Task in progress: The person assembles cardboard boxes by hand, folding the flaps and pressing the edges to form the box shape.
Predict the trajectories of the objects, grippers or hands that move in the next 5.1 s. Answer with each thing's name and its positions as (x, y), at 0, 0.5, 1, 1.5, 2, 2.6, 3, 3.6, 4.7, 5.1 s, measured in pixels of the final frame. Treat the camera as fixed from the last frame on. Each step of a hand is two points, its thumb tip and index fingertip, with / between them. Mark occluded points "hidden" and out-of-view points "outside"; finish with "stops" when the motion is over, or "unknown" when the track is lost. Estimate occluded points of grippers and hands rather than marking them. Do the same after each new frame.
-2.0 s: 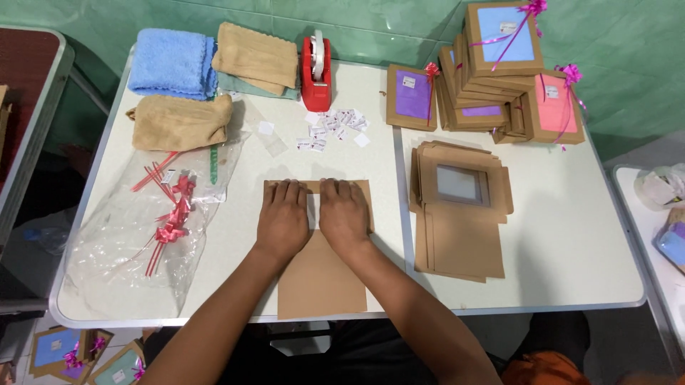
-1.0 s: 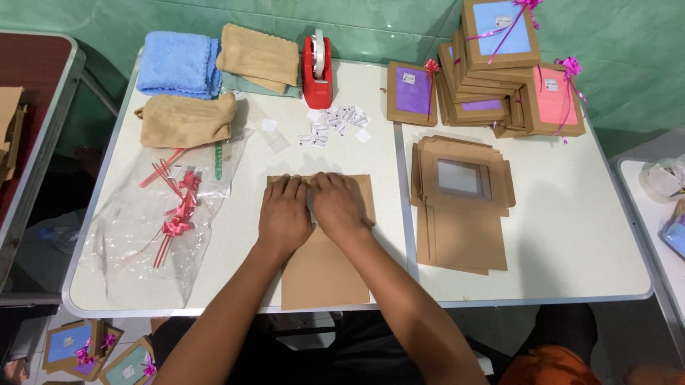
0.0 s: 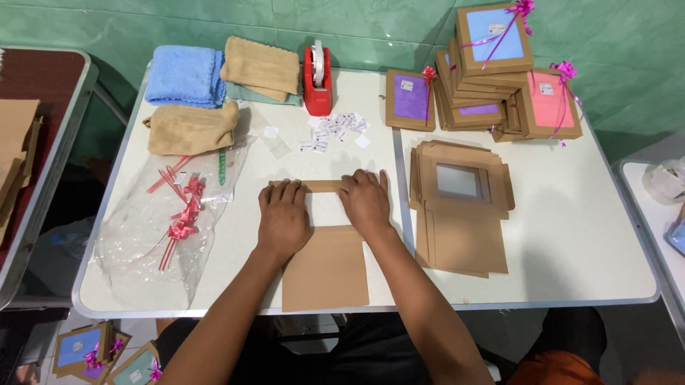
brown cardboard box blank with window: (323, 243) (323, 246) (291, 227) stops
left hand: (301, 209)/(304, 189) (291, 202)/(275, 182) (274, 176)/(283, 169) (301, 177)/(316, 175) (304, 178)/(308, 179) (303, 180)/(305, 182) (301, 181)/(302, 183) (300, 180)/(306, 179) (302, 182)/(304, 185) (304, 182)/(309, 182)
right hand: (343, 190)/(346, 180) (338, 188)/(336, 186) (362, 196)/(355, 183) (359, 185)/(357, 177) (360, 182)/(360, 185) (356, 183)/(358, 185) (357, 183)/(359, 186) (357, 182)/(358, 183) (354, 183)/(352, 178) (352, 182)/(341, 179)

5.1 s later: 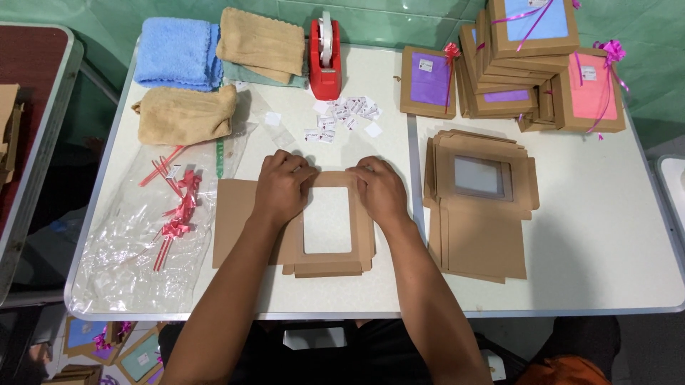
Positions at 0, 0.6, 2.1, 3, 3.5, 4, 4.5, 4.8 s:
left hand: (308, 174)/(313, 175) (308, 192)/(316, 184) (303, 198)/(310, 179) (306, 197)/(313, 186) (307, 199)/(316, 180) (307, 200)/(317, 185) stops
right hand: (360, 175)/(349, 171) (338, 195)/(327, 184) (352, 195)/(346, 176) (358, 192)/(356, 171) (362, 190)/(354, 178) (365, 189)/(352, 185) (354, 193)/(347, 185) (344, 204)/(339, 187)

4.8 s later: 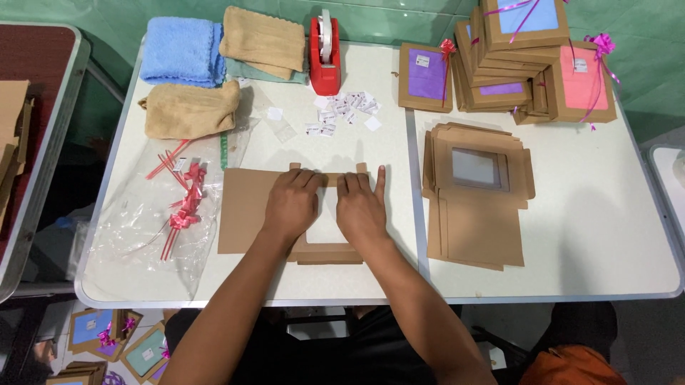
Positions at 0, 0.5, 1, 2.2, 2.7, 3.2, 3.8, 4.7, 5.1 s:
left hand: (311, 188)/(322, 180) (334, 201)/(330, 181) (331, 201)/(325, 181) (330, 199)/(322, 176) (331, 201)/(324, 177) (330, 201)/(326, 178) (329, 201)/(327, 176) (332, 201)/(308, 158) (329, 197)/(310, 167)
right hand: (347, 195)/(342, 179) (353, 191)/(346, 176) (341, 195)/(330, 177) (356, 191)/(360, 173) (343, 189)/(334, 171) (349, 192)/(341, 173) (352, 188)/(351, 172) (366, 176)/(357, 175) (363, 177)/(357, 169)

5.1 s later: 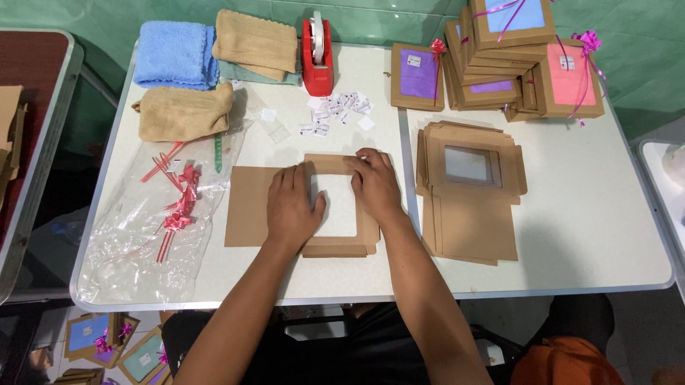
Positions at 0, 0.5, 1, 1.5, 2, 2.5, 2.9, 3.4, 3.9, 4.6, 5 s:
brown cardboard box blank with window: (302, 207) (314, 207) (315, 209) (310, 213) (314, 176) (315, 166) (328, 178) (329, 180) (328, 189) (326, 205) (325, 205)
left hand: (322, 193)/(303, 164) (323, 202)/(311, 168) (325, 203)/(312, 172) (321, 214)/(323, 181) (271, 177)/(247, 149) (280, 181)/(250, 144) (290, 179)/(287, 156) (293, 179)/(289, 158) (288, 179)/(285, 165) (279, 180)/(289, 167) (274, 178)/(292, 167)
right hand: (355, 173)/(350, 164) (366, 173)/(358, 165) (366, 174)/(357, 165) (363, 182)/(362, 169) (378, 161)/(374, 158) (365, 175)/(371, 170) (358, 178)/(367, 163) (361, 172)/(364, 163) (364, 172)/(367, 169) (366, 177)/(358, 165) (373, 174)/(358, 164)

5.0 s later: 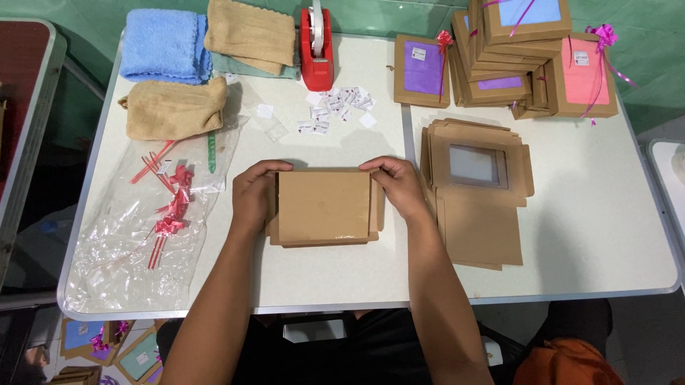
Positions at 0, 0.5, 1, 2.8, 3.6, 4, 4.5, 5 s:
left hand: (272, 178)/(291, 166) (297, 173)/(299, 162) (304, 172)/(308, 164) (309, 177)/(311, 172) (307, 176)/(309, 173) stops
right hand: (375, 174)/(360, 164) (384, 165)/(367, 157) (365, 179)/(365, 163) (213, 384)/(201, 351) (346, 174)/(348, 175) (355, 170)/(357, 166) (413, 134)/(407, 146) (413, 135)/(407, 147)

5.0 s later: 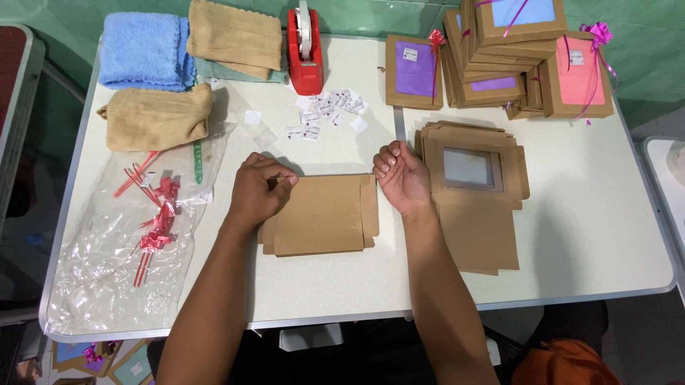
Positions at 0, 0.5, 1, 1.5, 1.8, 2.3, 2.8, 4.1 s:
left hand: (294, 181)/(295, 180) (293, 179)/(295, 179) (294, 181)/(296, 179) (294, 181)/(296, 180) (293, 179)/(294, 180) (290, 176)/(292, 170) (277, 167)/(282, 157) (248, 153)/(275, 148)
right hand: (404, 141)/(398, 153) (404, 141)/(398, 153) (386, 153)/(394, 152) (383, 168)/(395, 151) (353, 173)/(356, 160) (355, 171)/(353, 158) (363, 168)/(356, 154) (352, 188)/(340, 176)

